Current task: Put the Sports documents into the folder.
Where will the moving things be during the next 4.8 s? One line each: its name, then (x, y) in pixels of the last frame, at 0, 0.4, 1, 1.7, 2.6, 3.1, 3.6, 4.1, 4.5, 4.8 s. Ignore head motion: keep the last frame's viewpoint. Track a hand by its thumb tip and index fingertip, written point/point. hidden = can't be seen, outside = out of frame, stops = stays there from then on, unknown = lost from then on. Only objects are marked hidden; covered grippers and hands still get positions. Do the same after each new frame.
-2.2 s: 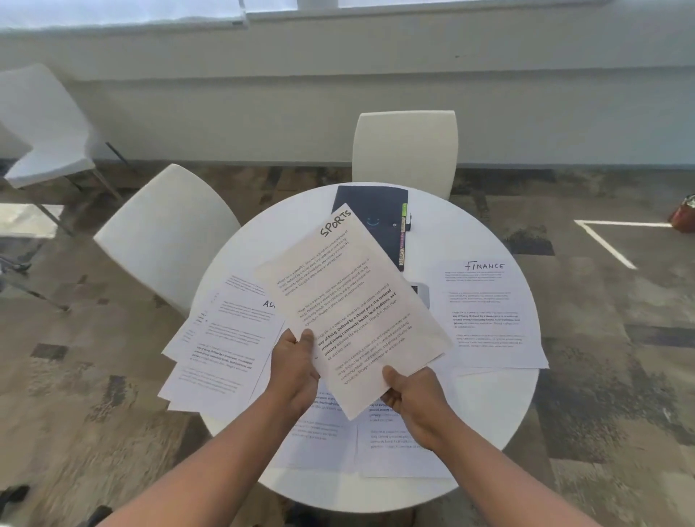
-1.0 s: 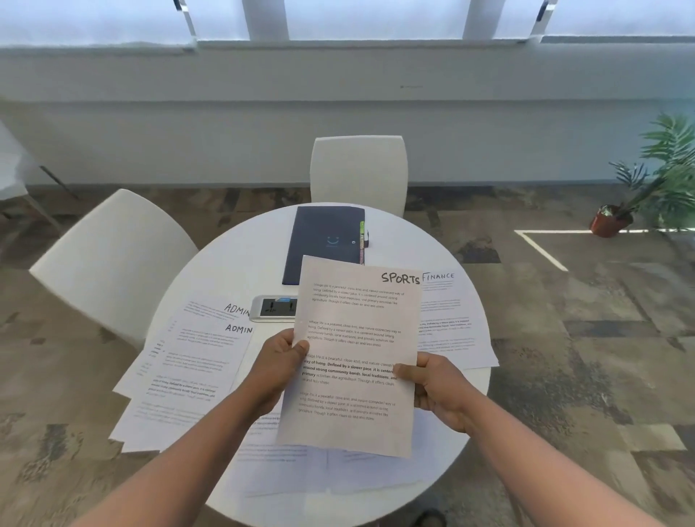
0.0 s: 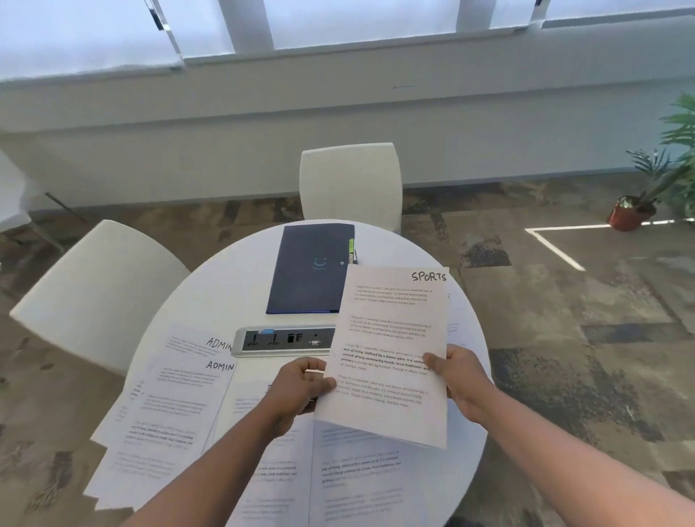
papers labeled SPORTS: (389, 351) (396, 302) (399, 279) (400, 279) (375, 318) (367, 362) (364, 362) (357, 329) (328, 336) (334, 342)
dark blue expanding folder: (311, 268) (311, 268) (318, 258) (319, 253) (290, 338) (294, 383) (294, 387) stops
left hand: (334, 385)/(328, 375) (351, 336)/(345, 331) (350, 285)/(330, 268) (336, 277)/(338, 265) (278, 353)/(273, 332) (314, 403)/(280, 373) (295, 403)/(294, 377) (287, 385)/(284, 356) (297, 379)/(294, 356) (289, 386)/(300, 365)
right hand: (425, 356)/(420, 353) (426, 302)/(420, 300) (423, 278)/(419, 278) (424, 277)/(420, 277) (406, 324)/(399, 323) (400, 363)/(391, 364) (403, 358)/(393, 364) (400, 320)/(404, 325) (369, 318)/(368, 323) (379, 324)/(380, 333)

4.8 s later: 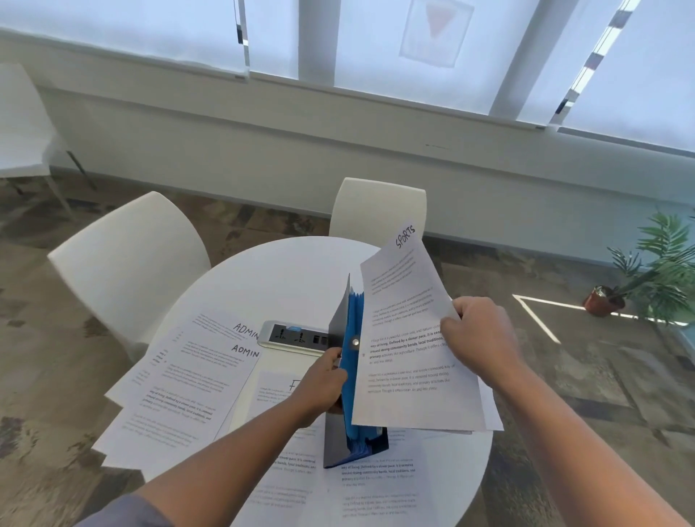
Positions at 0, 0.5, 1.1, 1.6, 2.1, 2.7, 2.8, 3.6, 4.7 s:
papers labeled SPORTS: (413, 337) (397, 348) (383, 359) (376, 353) (364, 360) (364, 364) (360, 365) (353, 364) hidden
dark blue expanding folder: (347, 375) (345, 379) (340, 375) (343, 379) (345, 378) (340, 373) (340, 371) (347, 372) (360, 365)
left hand: (343, 374)/(352, 358) (347, 378)/(354, 346) (350, 372)/(358, 350) (347, 374)/(356, 362) (347, 371)/(353, 349) (341, 373)/(346, 352) (342, 373)/(347, 351) (337, 374)/(338, 343) (364, 393)/(350, 365)
right hand: (458, 328)/(456, 336) (437, 333)/(429, 342) (416, 334)/(412, 342) (399, 325)/(395, 329) (382, 344)/(380, 349) (388, 350)/(387, 356) (382, 350)/(381, 355) (352, 374)/(357, 379) (372, 367)/(383, 322)

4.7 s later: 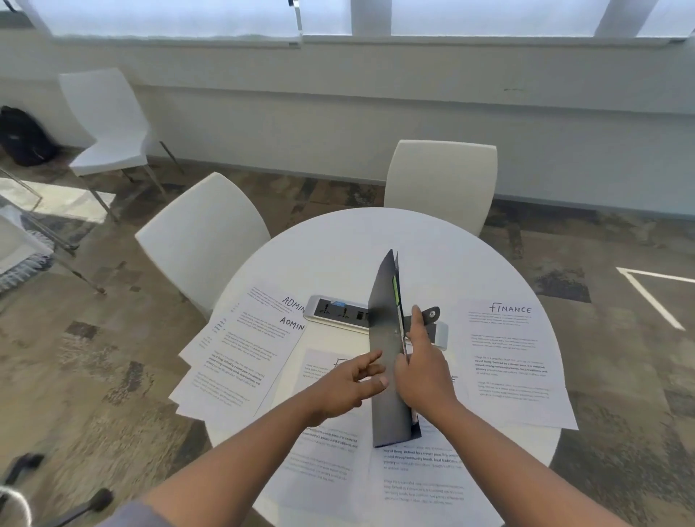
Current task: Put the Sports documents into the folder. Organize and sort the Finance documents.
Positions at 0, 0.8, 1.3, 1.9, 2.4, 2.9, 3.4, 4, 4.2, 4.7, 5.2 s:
dark blue expanding folder: (391, 348) (373, 291) (372, 293) (384, 284) (385, 263) stops
sheet labeled FINANCE: (324, 439) (324, 439) (324, 439) (324, 439) (324, 439) (324, 439) (324, 439) (339, 428) (336, 423) (392, 408) (387, 440)
left hand: (390, 378)/(381, 347) (300, 324)/(309, 306) (319, 309)/(323, 295) (330, 302)/(332, 295) (329, 295)/(334, 281) (302, 360)/(309, 347) (272, 468)/(290, 421) (270, 477)/(289, 426) (271, 474)/(290, 424) (285, 471)/(288, 434) (348, 454)/(351, 459)
right hand: (401, 352)/(417, 304) (405, 312)/(461, 275) (403, 340)/(399, 322) (411, 316)/(409, 307) (407, 300)/(424, 297) (393, 360)/(397, 358) (365, 443)/(379, 427) (346, 467)/(361, 458) (349, 473)/(341, 474) (416, 469)/(406, 462) (418, 497)/(409, 486)

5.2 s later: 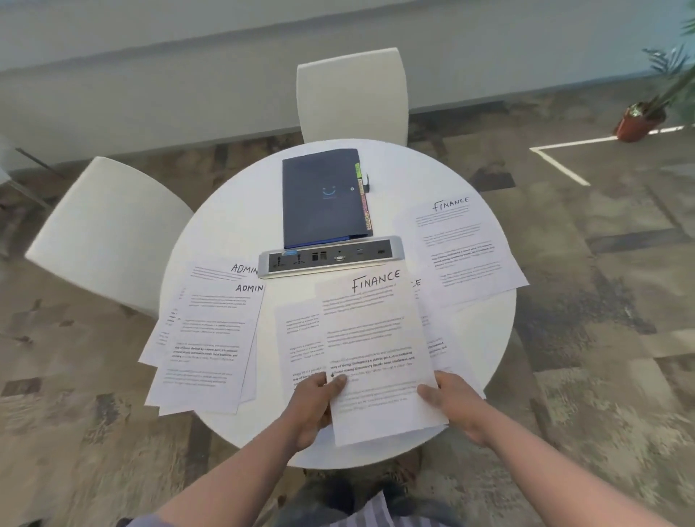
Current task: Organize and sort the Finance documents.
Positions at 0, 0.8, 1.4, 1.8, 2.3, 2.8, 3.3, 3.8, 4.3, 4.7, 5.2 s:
sheet labeled FINANCE: (377, 355) (324, 368) (319, 349) (300, 344) (297, 336) (306, 342) (288, 328) hidden hidden hidden hidden
sheet labeled FINANCE: (441, 342) (407, 353) (409, 349) (421, 303) (376, 298) (376, 330) (360, 315) (351, 305) (362, 333) (360, 343) (360, 340)
left hand: (344, 377)/(350, 381) (299, 393)/(302, 388) (297, 381)/(300, 374) (274, 371)/(280, 369) (293, 356)/(303, 350) (307, 362)/(317, 357) (312, 349)/(308, 340) (312, 332)/(312, 318) (317, 348)/(321, 333) (318, 360)/(323, 347) (314, 349)/(317, 343)
right hand: (417, 386)/(407, 382) (452, 391)/(471, 377) (462, 375)/(456, 377) (484, 341)/(471, 339) (429, 340)/(424, 331) (408, 363)/(399, 343) (391, 352)/(390, 326) (400, 331)/(393, 313) (403, 338)/(398, 324) (407, 352)/(397, 346) (400, 336)/(393, 329)

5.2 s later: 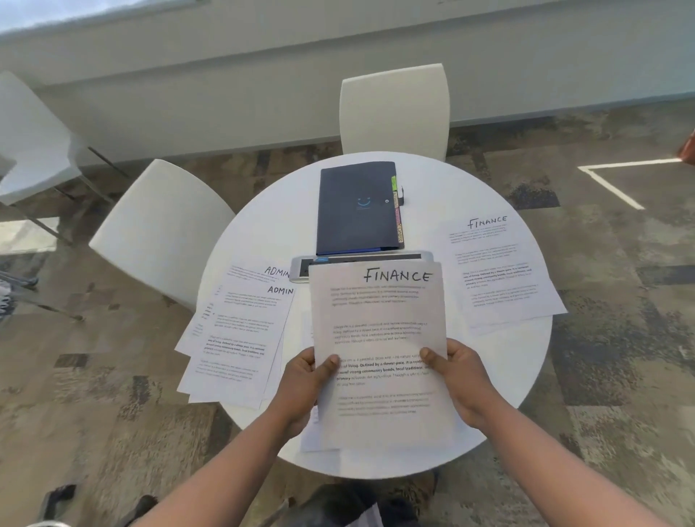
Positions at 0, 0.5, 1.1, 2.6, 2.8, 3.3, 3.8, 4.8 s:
sheet labeled FINANCE: (382, 353) (368, 332) (412, 321) (435, 318) (426, 311) (404, 317) (395, 310) hidden
sheet labeled FINANCE: (500, 268) (500, 268) (500, 268) (514, 255) (532, 260) (461, 295) (452, 284) (403, 306)
left hand: (337, 357)/(341, 351) (326, 334)/(334, 333) (382, 328)/(385, 322) (412, 329)/(410, 322) (404, 323)/(400, 317) (409, 323)/(407, 314) (426, 317)/(411, 306) (366, 308)/(358, 295)
right hand: (423, 353)/(417, 345) (409, 336)/(403, 329) (460, 316)/(458, 312) (591, 287)/(583, 287) (604, 298)/(593, 296) (538, 318)/(530, 318) (508, 266)/(491, 267) (450, 293)/(439, 282)

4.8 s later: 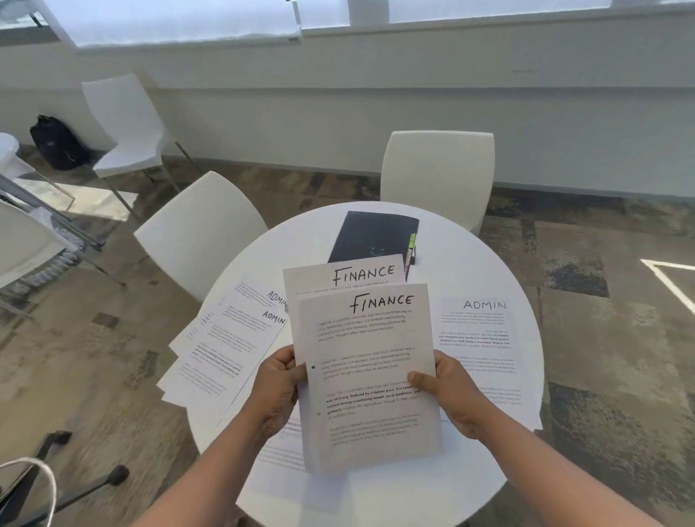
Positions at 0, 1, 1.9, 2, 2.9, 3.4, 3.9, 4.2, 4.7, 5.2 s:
sheet labeled FINANCE: (345, 276) (292, 262) (355, 331) hidden hidden hidden hidden hidden hidden hidden
sheet labeled FINANCE: (368, 375) (308, 387) (346, 410) (346, 414) (351, 429) (318, 389) (229, 335) (263, 342) (322, 410) (309, 433)
left hand: (320, 370)/(320, 355) (265, 343)/(275, 332) (301, 381)/(305, 365) (302, 386)/(306, 371) (306, 418)/(314, 399) (277, 398)/(286, 382) (225, 361)/(236, 343) (253, 376)/(262, 356) (251, 379)/(260, 340) (257, 418)/(268, 410)
right hand: (410, 379)/(403, 363) (357, 403)/(349, 368) (392, 405)/(383, 387) (393, 408)/(383, 393) (395, 425)/(384, 415) (362, 385)/(357, 368) (283, 397)/(286, 390) (288, 413)/(298, 390) (386, 455)/(381, 434) (381, 459)/(363, 453)

